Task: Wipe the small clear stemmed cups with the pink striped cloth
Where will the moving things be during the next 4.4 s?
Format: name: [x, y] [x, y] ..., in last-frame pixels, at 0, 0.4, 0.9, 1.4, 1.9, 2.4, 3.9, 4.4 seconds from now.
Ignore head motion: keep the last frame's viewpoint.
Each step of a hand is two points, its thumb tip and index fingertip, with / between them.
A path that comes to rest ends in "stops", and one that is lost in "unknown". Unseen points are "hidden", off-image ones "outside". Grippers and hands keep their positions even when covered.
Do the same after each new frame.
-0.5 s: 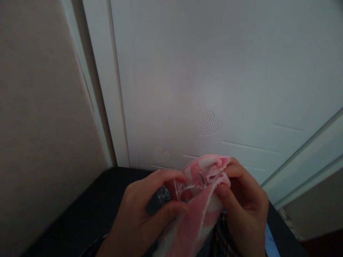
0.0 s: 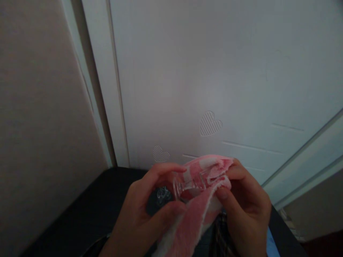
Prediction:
small clear stemmed cup: [197, 182] [198, 183] [198, 183] [194, 183] [181, 172] [179, 170] [194, 194] [189, 189]
pink and white striped cloth: [198, 206] [199, 206] [200, 204] [197, 207] [196, 203] [195, 199] [205, 206] [198, 210]
left hand: [189, 203]/[188, 177] [192, 200]/[187, 192] [190, 205]/[182, 176] [186, 194]/[184, 192] [173, 181]/[172, 179] [174, 180]/[172, 179] [191, 206]/[191, 200] [183, 203]/[183, 195]
right hand: [212, 185]/[216, 189] [213, 185]/[216, 191] [212, 186]/[216, 189] [211, 190]/[214, 192] [208, 179]/[206, 181] [210, 175]/[205, 173] [201, 206]/[203, 173] [204, 200]/[220, 169]

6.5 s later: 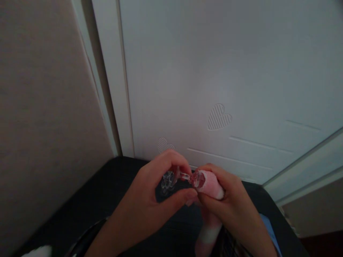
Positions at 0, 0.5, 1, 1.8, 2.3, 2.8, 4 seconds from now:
small clear stemmed cup: [195, 178] [191, 177] [188, 176] [187, 172] [185, 174] [184, 170] [192, 168]
pink and white striped cloth: [211, 194] [203, 205] [205, 204] [203, 185] [202, 201] [200, 198] [204, 204]
left hand: [196, 187]/[191, 177] [191, 180]/[200, 173] [189, 178]/[202, 172] [202, 184]/[202, 169] [201, 182]/[200, 171] [197, 177]/[197, 167] [190, 170]/[181, 183]
right hand: [197, 193]/[191, 185] [189, 186]/[186, 180] [192, 186]/[190, 177] [192, 185]/[189, 185] [199, 188]/[192, 194] [195, 178]/[185, 185] [199, 172]/[192, 181]

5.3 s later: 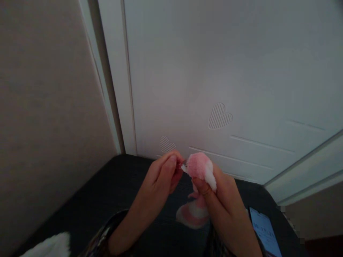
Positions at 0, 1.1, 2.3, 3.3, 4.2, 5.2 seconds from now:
small clear stemmed cup: [185, 166] [201, 168] [178, 173] [188, 169] [190, 167] [200, 163]
pink and white striped cloth: [199, 184] [216, 203] [193, 186] [204, 202] [207, 206] [218, 199]
left hand: [179, 153]/[182, 171] [195, 189]/[189, 187] [190, 175]/[195, 171] [191, 171]/[198, 160] [172, 163]/[176, 177] [191, 182]/[190, 159]
right hand: [191, 174]/[185, 177] [216, 175]/[201, 183] [192, 186]/[182, 186] [195, 173]/[185, 186] [197, 176]/[197, 192] [216, 165]/[212, 190]

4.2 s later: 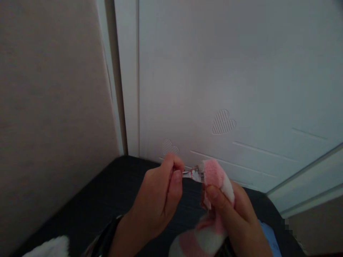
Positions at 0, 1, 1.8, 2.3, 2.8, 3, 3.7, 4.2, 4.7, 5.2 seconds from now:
small clear stemmed cup: [197, 173] [206, 171] [201, 170] [198, 170] [202, 167] [200, 169] [200, 170] [198, 166] [189, 176] [186, 173]
pink and white striped cloth: [213, 213] [225, 207] [215, 211] [214, 211] [217, 211] [215, 212] [213, 211] [212, 206] [206, 193] [202, 191]
left hand: [180, 169]/[183, 183] [198, 188]/[198, 166] [193, 183]/[196, 169] [188, 173]/[190, 168] [198, 181]/[200, 158] [196, 176]/[201, 164] [195, 180]/[190, 179] [195, 175]/[194, 157] [206, 187]/[204, 178] [199, 178]/[198, 174]
right hand: [204, 183]/[203, 199] [223, 173]/[218, 197] [211, 175]/[206, 191] [207, 180]/[202, 191] [216, 172]/[212, 194] [215, 172]/[212, 196] [211, 174]/[205, 190] [208, 174]/[199, 183] [194, 188]/[199, 200] [190, 186]/[190, 197]

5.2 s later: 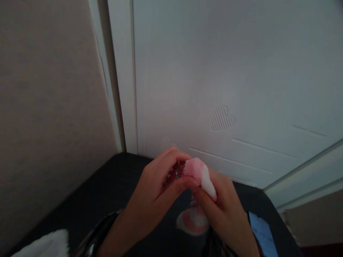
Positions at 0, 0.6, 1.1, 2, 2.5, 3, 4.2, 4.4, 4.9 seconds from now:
small clear stemmed cup: [182, 169] [201, 161] [199, 166] [198, 161] [192, 164] [184, 171] [207, 161] [209, 163] [202, 168]
pink and white striped cloth: [199, 187] [210, 202] [209, 205] [209, 197] [207, 190] [203, 187] [218, 202] [220, 203] [214, 204]
left hand: [196, 174]/[195, 170] [190, 172]/[192, 159] [200, 182]/[187, 174] [187, 163]/[187, 167] [190, 168]/[192, 150] [200, 177]/[201, 166] [192, 170]/[194, 157] [194, 175]/[194, 162] [197, 182]/[197, 156]
right hand: [186, 182]/[187, 193] [211, 167]/[209, 185] [210, 168]/[202, 182] [208, 167]/[202, 186] [200, 172]/[201, 186] [193, 181]/[196, 193] [216, 168]/[213, 183] [217, 168]/[214, 181] [206, 173]/[206, 186]

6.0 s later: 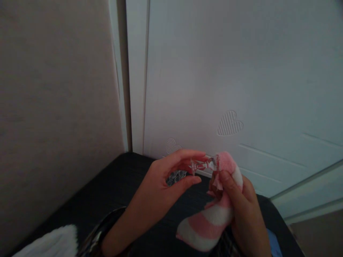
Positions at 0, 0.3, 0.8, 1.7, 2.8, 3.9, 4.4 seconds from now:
small clear stemmed cup: [207, 163] [210, 164] [205, 172] [209, 168] [208, 168] [196, 169] [207, 166]
pink and white striped cloth: [220, 204] [221, 204] [222, 200] [222, 201] [223, 200] [214, 184] [220, 198]
left hand: [199, 178]/[207, 158] [202, 179]/[210, 161] [193, 182]/[221, 157] [194, 176]/[224, 161] [203, 177]/[200, 173] [197, 170]/[200, 174] [196, 171]/[204, 160]
right hand: [218, 169]/[217, 186] [219, 171]/[217, 186] [211, 176]/[207, 185] [215, 170]/[204, 174] [217, 170]/[215, 189] [202, 177]/[212, 196] [215, 171]/[216, 192]

